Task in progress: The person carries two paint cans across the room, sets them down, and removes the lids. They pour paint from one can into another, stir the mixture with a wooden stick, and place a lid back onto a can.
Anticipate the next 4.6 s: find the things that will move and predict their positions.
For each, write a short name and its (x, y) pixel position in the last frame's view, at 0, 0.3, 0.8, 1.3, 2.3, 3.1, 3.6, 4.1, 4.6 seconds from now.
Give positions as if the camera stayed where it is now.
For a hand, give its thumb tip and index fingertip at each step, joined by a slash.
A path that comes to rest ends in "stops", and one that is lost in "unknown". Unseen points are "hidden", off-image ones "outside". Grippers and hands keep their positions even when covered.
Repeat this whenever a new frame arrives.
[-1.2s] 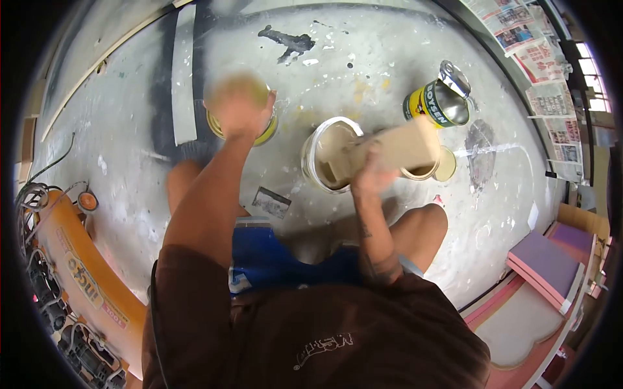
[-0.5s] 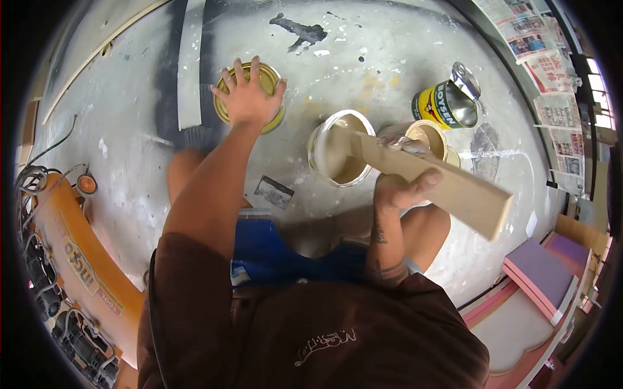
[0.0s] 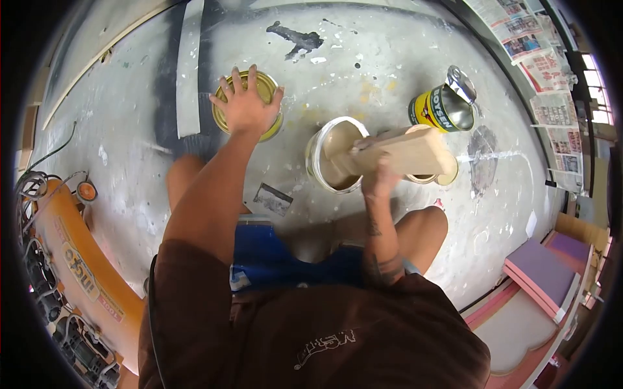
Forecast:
wooden stirring stick: (387, 157) (373, 171) (369, 177) (388, 187) (383, 179) (378, 162) (385, 182) (401, 180) (391, 194)
right hand: (387, 161)/(387, 141) (350, 173)/(347, 155) (356, 189)/(339, 168) (414, 219)/(375, 159) (408, 204)/(369, 160) (377, 169)/(364, 146) (388, 171)/(364, 152) (398, 192)/(381, 162) (387, 180)/(366, 169)

